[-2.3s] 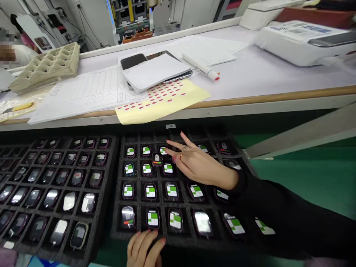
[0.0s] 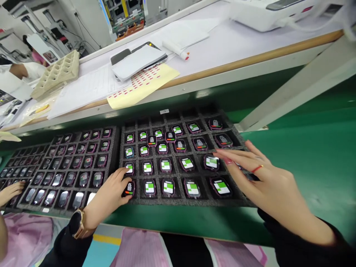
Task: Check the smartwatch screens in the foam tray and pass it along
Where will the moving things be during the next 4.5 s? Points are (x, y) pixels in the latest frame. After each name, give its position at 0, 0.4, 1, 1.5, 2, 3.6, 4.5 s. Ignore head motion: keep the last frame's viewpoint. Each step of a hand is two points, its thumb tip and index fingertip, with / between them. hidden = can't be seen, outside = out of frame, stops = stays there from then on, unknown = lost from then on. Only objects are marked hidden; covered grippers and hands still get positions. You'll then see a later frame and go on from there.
purple smartwatch: (129, 188) (132, 174) (154, 154) stops
purple smartwatch: (180, 145) (180, 145) (180, 145) (179, 144) (180, 145) (174, 153) (174, 153)
left hand: (128, 191)/(132, 182) (136, 178)/(134, 167) (156, 164)/(151, 147) (154, 210)/(162, 211) (157, 209)/(164, 211) (156, 208)/(164, 210) unknown
right hand: (228, 162)/(216, 150) (230, 161)/(218, 153) (193, 146)/(187, 139) (186, 147)/(182, 137) (185, 149)/(180, 139) (204, 146)/(197, 138) (238, 136)/(227, 128)

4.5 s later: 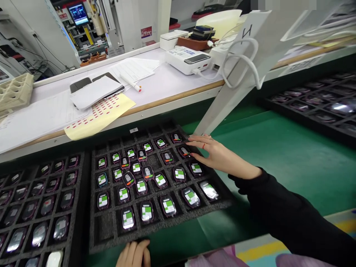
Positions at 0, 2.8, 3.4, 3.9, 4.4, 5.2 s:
right hand: (193, 151)/(185, 145) (197, 154)/(197, 147) (197, 157)/(197, 150) (196, 157)/(197, 150) (196, 156)/(197, 150) (200, 161)/(195, 153)

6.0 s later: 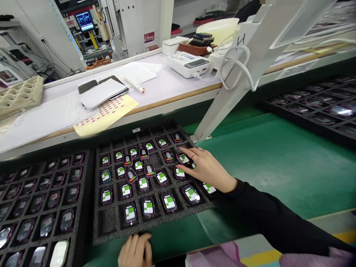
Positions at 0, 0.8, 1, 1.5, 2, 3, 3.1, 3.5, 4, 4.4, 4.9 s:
purple smartwatch: (150, 171) (150, 171) (150, 171) (150, 171) (150, 171) (150, 171) (150, 171) (150, 171) (150, 172) (170, 158) (169, 159)
purple smartwatch: (169, 156) (169, 156) (169, 156) (169, 156) (169, 155) (160, 150) stops
right hand: (179, 162)/(179, 149) (180, 145)/(178, 136) (183, 148)/(176, 138) (181, 162)/(171, 157) (168, 158)/(171, 154) (158, 156)/(159, 147) (158, 161)/(154, 148) (157, 182)/(146, 169) (150, 178)/(139, 164) (166, 163)/(161, 148) (149, 176)/(139, 166)

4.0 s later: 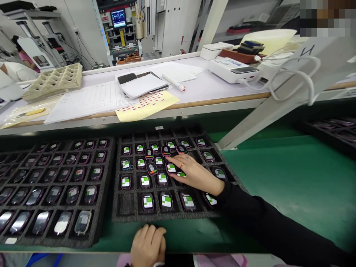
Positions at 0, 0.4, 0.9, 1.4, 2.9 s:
purple smartwatch: (151, 168) (151, 168) (151, 168) (151, 169) (134, 198)
purple smartwatch: (171, 168) (194, 158) (192, 159) stops
left hand: (157, 231)/(165, 231) (157, 232)/(165, 232) (157, 232)/(165, 233) (157, 234)/(164, 235) (157, 240)/(163, 239)
right hand: (172, 172)/(164, 157) (192, 161)/(188, 147) (175, 169)/(166, 158) (156, 177)/(147, 164) (133, 208)/(123, 189)

